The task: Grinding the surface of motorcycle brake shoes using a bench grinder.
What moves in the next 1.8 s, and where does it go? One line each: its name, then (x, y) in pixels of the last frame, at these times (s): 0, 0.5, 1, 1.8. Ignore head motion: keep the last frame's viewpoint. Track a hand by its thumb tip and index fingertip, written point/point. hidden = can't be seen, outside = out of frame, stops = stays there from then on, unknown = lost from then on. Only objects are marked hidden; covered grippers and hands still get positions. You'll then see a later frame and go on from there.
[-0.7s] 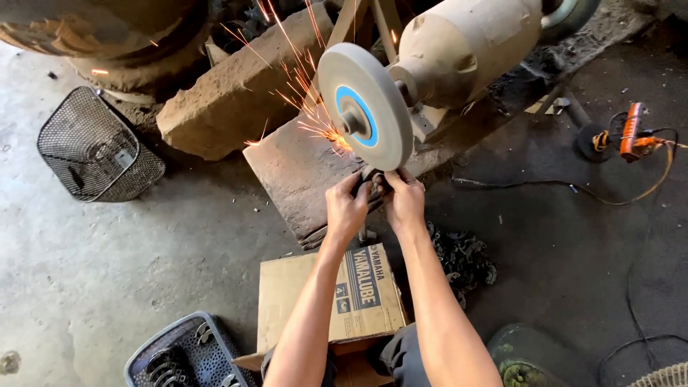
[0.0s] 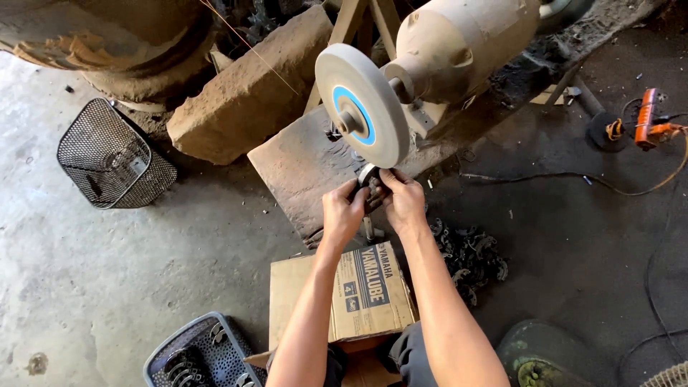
left hand: (364, 190)/(367, 185) (355, 189)/(358, 181) (348, 190)/(350, 183) (360, 187)/(360, 178)
right hand: (381, 167)/(380, 170) (372, 167)/(373, 169) (365, 169)/(364, 169) (379, 168)/(379, 169)

